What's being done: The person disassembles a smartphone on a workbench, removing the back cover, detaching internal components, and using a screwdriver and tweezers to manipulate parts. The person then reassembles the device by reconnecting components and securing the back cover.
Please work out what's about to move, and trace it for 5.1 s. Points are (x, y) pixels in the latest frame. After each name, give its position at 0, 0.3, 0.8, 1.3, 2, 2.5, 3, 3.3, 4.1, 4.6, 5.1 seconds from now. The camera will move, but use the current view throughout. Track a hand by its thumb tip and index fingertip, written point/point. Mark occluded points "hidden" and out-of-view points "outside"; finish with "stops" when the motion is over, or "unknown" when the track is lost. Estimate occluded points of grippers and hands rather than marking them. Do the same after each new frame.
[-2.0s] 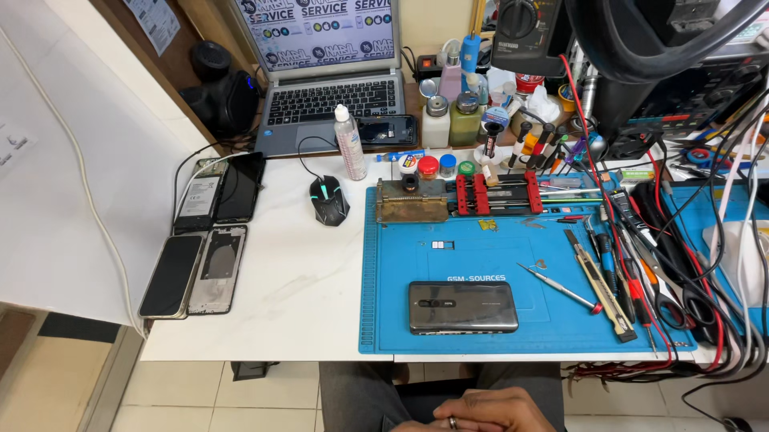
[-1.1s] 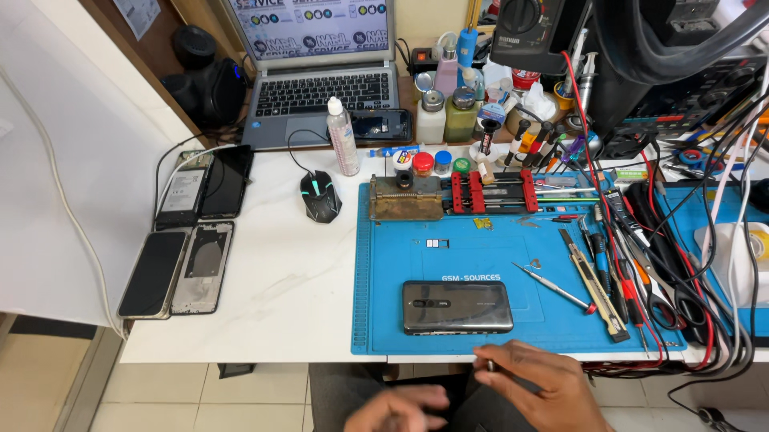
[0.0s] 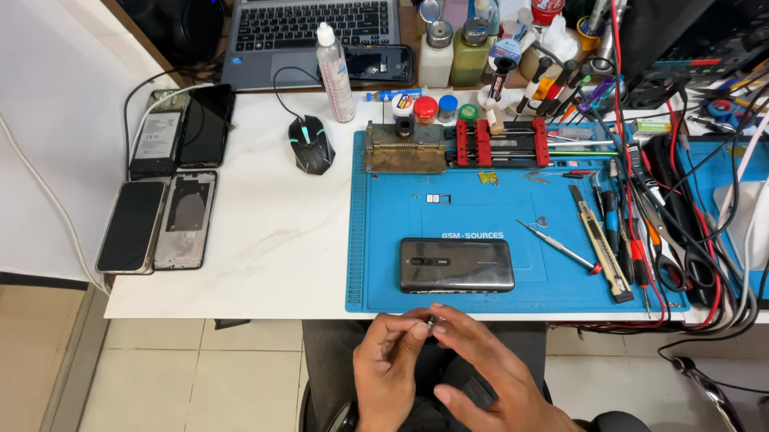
glossy dark phone back cover: (455, 264) (455, 264) (455, 264) (455, 264) (455, 264) (455, 264) (455, 264) (455, 264) (453, 254) (439, 277) (439, 277)
black smartphone body: (455, 289) (455, 289) (455, 289) (455, 289) (455, 289) (455, 289) (455, 289) (452, 291) (442, 285) (417, 276) (409, 270)
silver screwdriver with red cap: (561, 247) (561, 247) (561, 247) (561, 247) (561, 247) (567, 233) (498, 265) (471, 269) (440, 277) (433, 265) (423, 266)
left hand: (422, 329)/(422, 329) (414, 333)/(412, 330) (445, 346)/(436, 354) (474, 351)/(482, 347) (384, 299)/(388, 299) (381, 263)/(378, 265) (408, 203)/(420, 194) (425, 301)/(418, 222) (419, 278)/(426, 237) (443, 303)/(423, 229) (419, 298)/(398, 233)
right hand: (441, 386)/(434, 322) (435, 424)/(421, 328) outside/(425, 338) (442, 403)/(425, 339) (597, 267)/(555, 243) (583, 249)/(590, 248) (515, 265)/(513, 255) (484, 269)/(490, 262) (453, 274)/(461, 267) (438, 263)/(445, 254) (427, 267)/(432, 259)

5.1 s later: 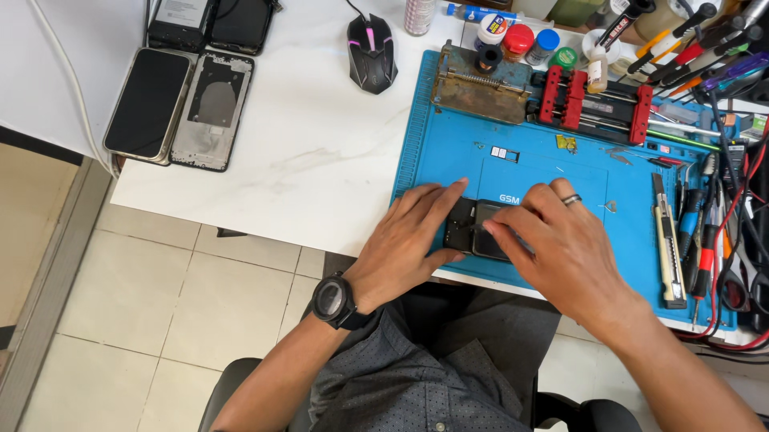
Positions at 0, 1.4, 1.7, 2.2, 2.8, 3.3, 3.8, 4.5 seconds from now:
left hand: (464, 258)/(463, 183) (452, 227)/(453, 216) (449, 224)/(449, 223) (440, 210)/(446, 206) (463, 146)/(458, 161) (467, 163)/(477, 149) (452, 236)/(455, 214) (463, 232)/(463, 216)
right hand: (489, 228)/(495, 220) (486, 216)/(483, 219) (499, 207)/(507, 220) (499, 209)/(511, 220) (478, 204)/(499, 214) (478, 220)/(475, 199) (478, 216)/(500, 215) (499, 218)/(495, 225)

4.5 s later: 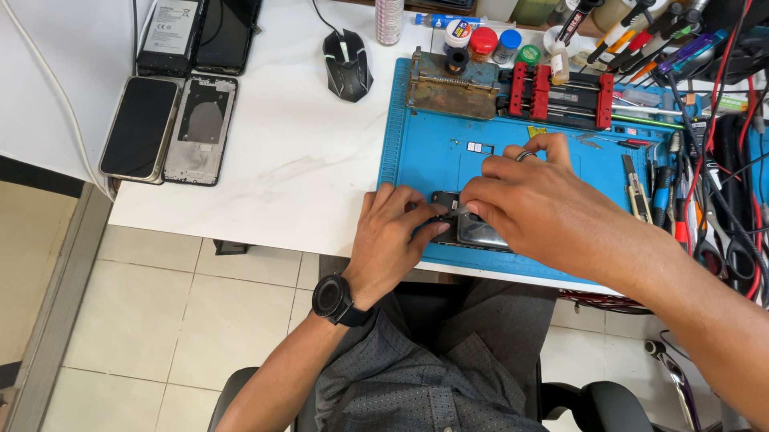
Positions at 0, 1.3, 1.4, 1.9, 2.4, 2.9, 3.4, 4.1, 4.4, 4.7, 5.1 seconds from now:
silver screwdriver with red cap: (458, 212) hidden hidden hidden hidden hidden (448, 211) (475, 187) (485, 185) stops
left hand: (445, 224)/(443, 209) (428, 154)/(419, 160) (428, 157)/(420, 161) (446, 156)/(451, 153) (434, 143)/(449, 130) (422, 234)/(426, 224) (432, 223)/(431, 218) (418, 207)/(420, 203) (434, 158)/(436, 162) (448, 149)/(454, 150) (455, 141)/(462, 141)
right hand: (473, 206)/(471, 214) (433, 220)/(432, 201) (433, 211)/(442, 212) (459, 248)/(445, 254) (431, 240)/(445, 238) (449, 222)/(444, 212) (454, 205)/(463, 219) (482, 177)/(492, 198) (492, 179)/(502, 194) (494, 175)/(501, 192) (491, 171)/(503, 188)

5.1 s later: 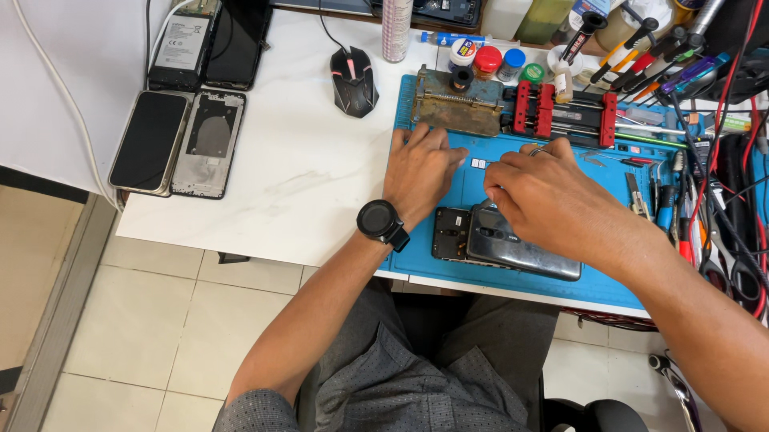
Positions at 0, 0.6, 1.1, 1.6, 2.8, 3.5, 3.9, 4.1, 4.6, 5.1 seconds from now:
black smartphone body: (451, 234) (452, 241) (452, 239) (451, 238) (449, 237) (449, 237) (450, 239) (450, 238) (459, 240) (467, 242)
silver screwdriver with red cap: (488, 202) (486, 199) (485, 197) (484, 194) (492, 181) (594, 241) (564, 271) (542, 256) (552, 265) (544, 262)
left hand: (458, 157)/(465, 157) (449, 217)/(451, 211) (450, 217)/(453, 208) (449, 217)/(452, 209) (466, 190)/(460, 191) (434, 174)/(451, 151) (458, 270)/(463, 202) (455, 266)/(464, 198) (459, 266)/(472, 194) (463, 269)/(488, 191)
right hand: (493, 189)/(505, 206) (449, 203)/(469, 190) (476, 207)/(467, 184) (470, 203)/(474, 171) (507, 181)/(493, 180) (606, 241)/(609, 230) (525, 271)/(536, 225) (510, 277)/(519, 214) (520, 286)/(531, 227) (516, 286)/(529, 230)

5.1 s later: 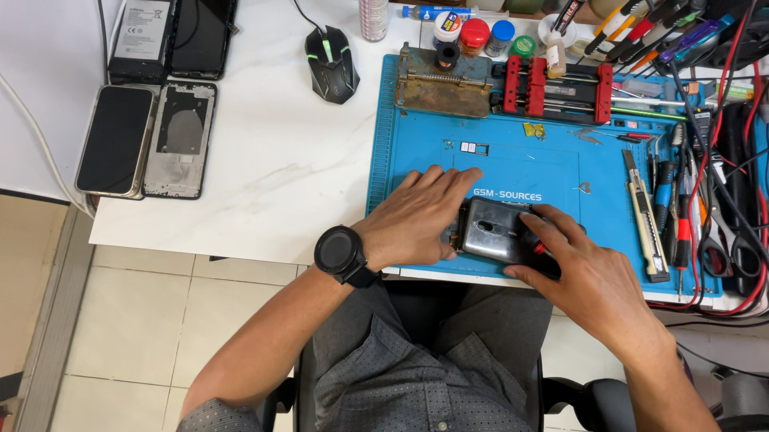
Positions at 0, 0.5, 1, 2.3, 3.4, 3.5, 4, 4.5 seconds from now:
glossy dark phone back cover: (511, 234) (513, 234) (516, 243) (499, 262) (503, 225) (508, 227) (495, 231) (495, 231)
black smartphone body: (459, 228) (453, 231) (454, 241) (514, 219) (438, 227) stops
silver screwdriver with red cap: (540, 247) (538, 244) (538, 250) (523, 270) (524, 231) (536, 230) (594, 227) (594, 227)
beige utility knife: (644, 217) (644, 217) (644, 217) (644, 217) (644, 217) (644, 217) (633, 183) (654, 168)
left hand: (456, 257)/(479, 175) (446, 262)/(490, 183) (448, 269)/(489, 195) (452, 264)/(478, 199) (446, 260)/(423, 167) (450, 256)/(426, 172) (444, 255)/(407, 175) (442, 255)/(411, 181)
right hand: (510, 272)/(523, 213) (512, 275)/(524, 218) (512, 284)/(528, 229) (483, 308)/(527, 256) (496, 267)/(509, 214) (505, 265)/(520, 211) (636, 200)/(653, 178) (645, 182)/(661, 147)

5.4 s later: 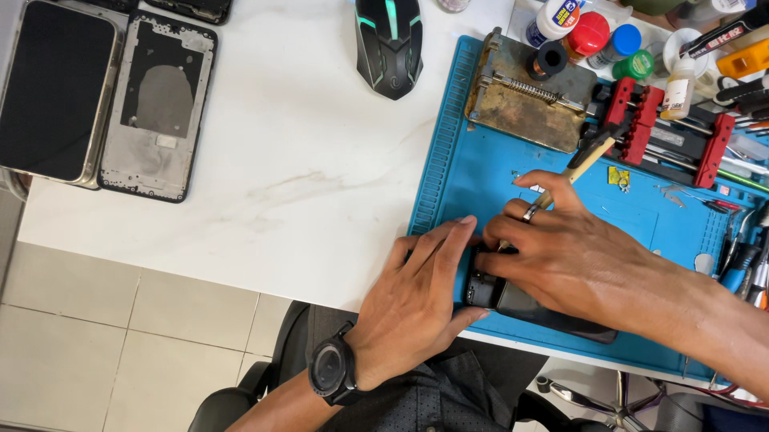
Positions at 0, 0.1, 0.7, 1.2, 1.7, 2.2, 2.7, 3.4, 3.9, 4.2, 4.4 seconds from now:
glossy dark phone back cover: (550, 313) (550, 313) (550, 313) (550, 313) (550, 313) (550, 313) (566, 311) (578, 311) stops
black smartphone body: (484, 287) (484, 287) (483, 287) (481, 286) (484, 282) (487, 283) (488, 309) (503, 333) stops
beige utility knife: (570, 175) (563, 174) (551, 161) (548, 153) (556, 151) (587, 374) (495, 387) (526, 427) stops
left hand: (487, 313)/(469, 224) (488, 313)/(468, 223) (488, 312)/(462, 221) (486, 312)/(460, 221) (486, 314)/(461, 224) (476, 311)/(471, 234) (482, 349)/(476, 273) (507, 374)/(485, 310) (510, 369)/(482, 320) (507, 367)/(478, 326) (508, 369)/(478, 327)
right hand: (507, 257)/(487, 266) (498, 261)/(508, 277) (484, 267)/(482, 274) (483, 271)/(497, 282) (481, 259)/(481, 265) (549, 362)/(547, 333) (494, 380)/(495, 354) (501, 399)/(500, 366) stops

